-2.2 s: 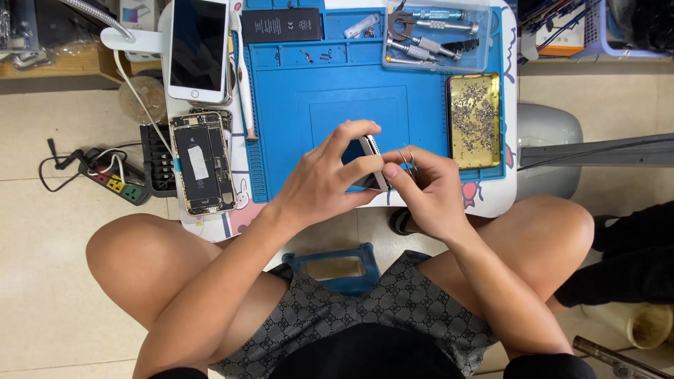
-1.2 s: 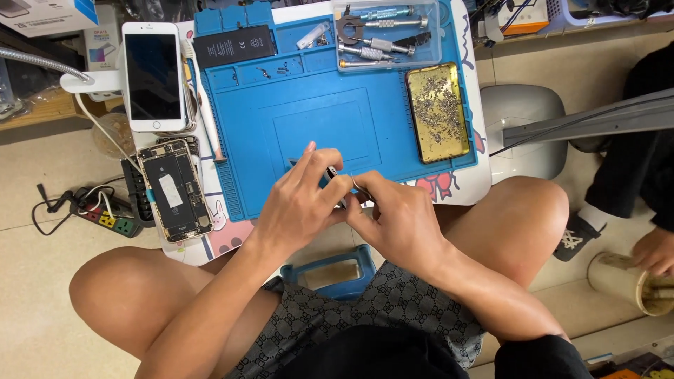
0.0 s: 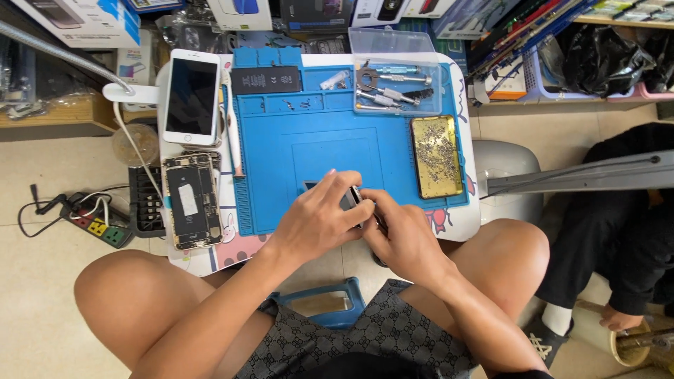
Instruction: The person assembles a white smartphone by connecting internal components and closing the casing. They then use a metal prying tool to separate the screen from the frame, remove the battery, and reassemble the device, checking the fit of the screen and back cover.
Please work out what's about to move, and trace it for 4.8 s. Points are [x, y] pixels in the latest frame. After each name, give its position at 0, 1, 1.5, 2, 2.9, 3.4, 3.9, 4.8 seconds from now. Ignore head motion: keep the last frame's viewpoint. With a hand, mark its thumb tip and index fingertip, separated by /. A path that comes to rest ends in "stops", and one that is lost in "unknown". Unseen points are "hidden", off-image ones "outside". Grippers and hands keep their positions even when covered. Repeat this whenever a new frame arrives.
white smartphone with silver back: [348, 202] [348, 203] [350, 203] [354, 191] [324, 178] [317, 182] [325, 183] [315, 181]
metal tweezers: [379, 221] [379, 222] [377, 223] [391, 200] [380, 194] [380, 176] [345, 157] [302, 174]
left hand: [372, 223]/[367, 207] [379, 222]/[367, 201] [377, 213]/[361, 205] [355, 213]/[364, 177] [289, 178]/[281, 162] [291, 173]/[280, 159] [297, 181]/[296, 152] [292, 178]/[283, 150]
right hand: [374, 218]/[357, 203] [376, 215]/[360, 200] [375, 217]/[359, 202] [384, 193]/[371, 176] [376, 191]/[373, 181] [388, 171]/[387, 161] [370, 152]/[370, 142] [273, 99]/[261, 64]

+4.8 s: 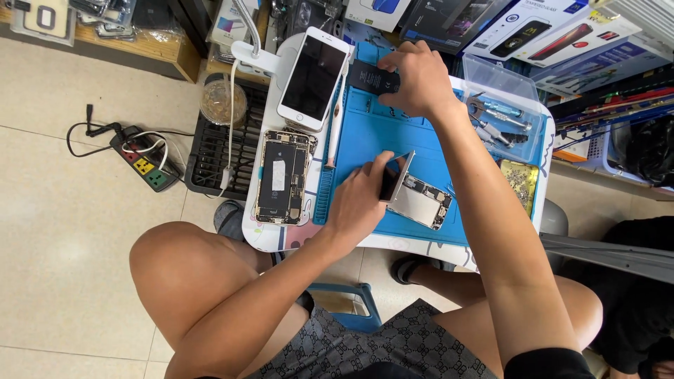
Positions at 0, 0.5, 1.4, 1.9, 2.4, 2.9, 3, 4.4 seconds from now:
black phone battery: [375, 79] [401, 66] [416, 81] [425, 91] stops
right hand: [380, 101]/[381, 64] [409, 90]/[409, 54] [361, 81]/[373, 72] [373, 72]/[370, 81] [366, 80]/[373, 79] [367, 89]/[373, 87] [366, 84]/[369, 82] [360, 78]/[365, 76]

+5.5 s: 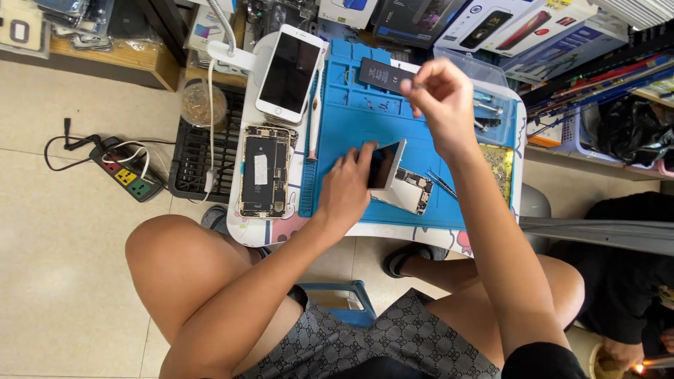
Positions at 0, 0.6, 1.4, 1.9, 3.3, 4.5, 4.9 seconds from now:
black phone battery: [388, 77] [388, 77] [388, 77] [388, 77] [388, 77] hidden [419, 158]
small thin gray cover piece: [416, 85] [405, 188] [383, 180] hidden hidden [380, 177] [380, 177]
left hand: [356, 180]/[373, 146] [365, 175]/[381, 147] [366, 178]/[382, 146] [365, 177]/[382, 146] [363, 178]/[382, 145] [371, 173]/[376, 147] [364, 176]/[377, 146]
right hand: [401, 84]/[417, 84] [408, 190]/[411, 175] [387, 177]/[386, 174] [385, 190]/[381, 182] [379, 189]/[381, 182] unknown

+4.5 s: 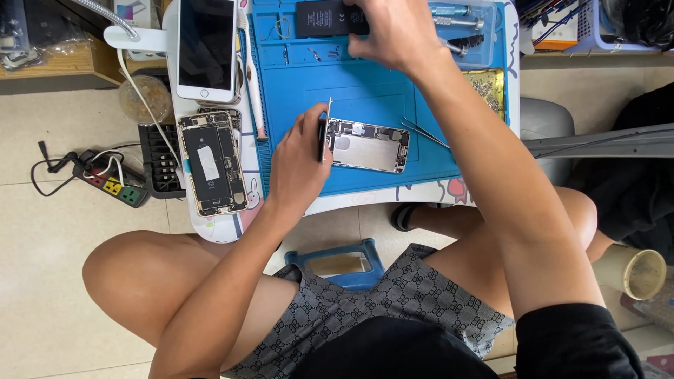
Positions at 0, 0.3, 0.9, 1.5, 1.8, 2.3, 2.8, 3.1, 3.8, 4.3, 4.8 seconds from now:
black phone battery: hidden [374, 115] [365, 156] [366, 155] [367, 153] [366, 154] [369, 155] [371, 156] hidden hidden hidden
left hand: [328, 142]/[325, 110] [323, 146]/[326, 109] [321, 146]/[328, 107] [329, 146]/[329, 109] [332, 144]/[330, 108] [332, 143]/[332, 109] [328, 148]/[332, 110] [325, 151]/[332, 111] [324, 159]/[338, 114] [343, 180]/[342, 125] [337, 168]/[336, 130]

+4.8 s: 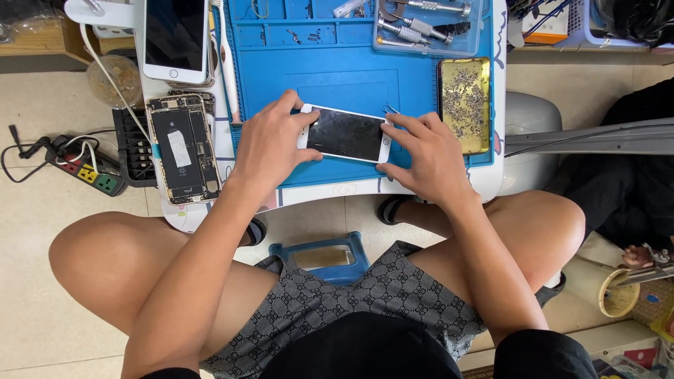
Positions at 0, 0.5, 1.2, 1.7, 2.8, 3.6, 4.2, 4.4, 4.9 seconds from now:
white smartphone with silver back: [344, 134] [344, 134] [346, 135] [345, 126] [378, 172] [356, 120] [342, 113] [343, 114] [349, 119]
left hand: [316, 157]/[315, 117] [312, 157]/[317, 121] [318, 150]/[316, 116] [315, 134]/[321, 112] [355, 151]/[373, 145] [362, 147]/[356, 156] [353, 143]/[349, 148] [354, 149]/[348, 155] [348, 152]/[339, 159]
right hand: [382, 161]/[381, 127] [378, 162]/[376, 120] [367, 163]/[371, 126] [361, 152]/[357, 131] [368, 158]/[368, 144] [373, 150]/[371, 140] [367, 150]/[365, 141] [366, 150]/[365, 144] [363, 167]/[379, 185]

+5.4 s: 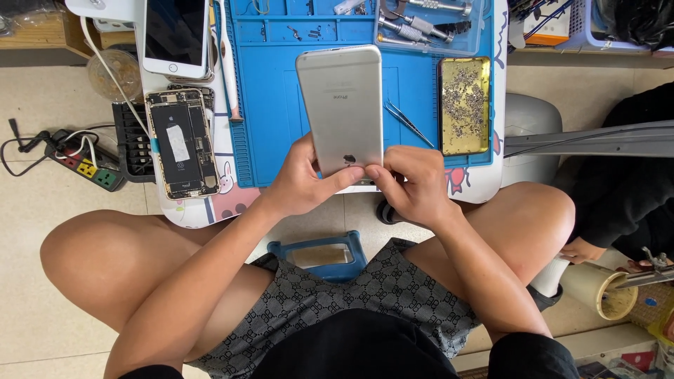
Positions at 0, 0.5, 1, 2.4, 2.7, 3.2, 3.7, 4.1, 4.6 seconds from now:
white smartphone with silver back: [343, 114] [332, 146] [359, 136] [339, 155] [345, 167] [353, 161] [364, 167] [366, 165] [364, 143]
left hand: [365, 169]/[351, 164] [343, 144]/[330, 106] [339, 138]/[346, 134] [348, 165]/[344, 155] [361, 182]/[359, 173] [361, 175]/[358, 156] [365, 177]/[356, 168] [368, 177]/[361, 170] [353, 145]/[351, 140]
right hand: [367, 162]/[386, 186] [385, 156]/[388, 148] [383, 143]/[383, 138] [352, 158]/[348, 152] [354, 170]/[355, 170] [370, 159]/[370, 161] [375, 170]/[371, 169] [381, 172]/[376, 170] [397, 136]/[404, 131]

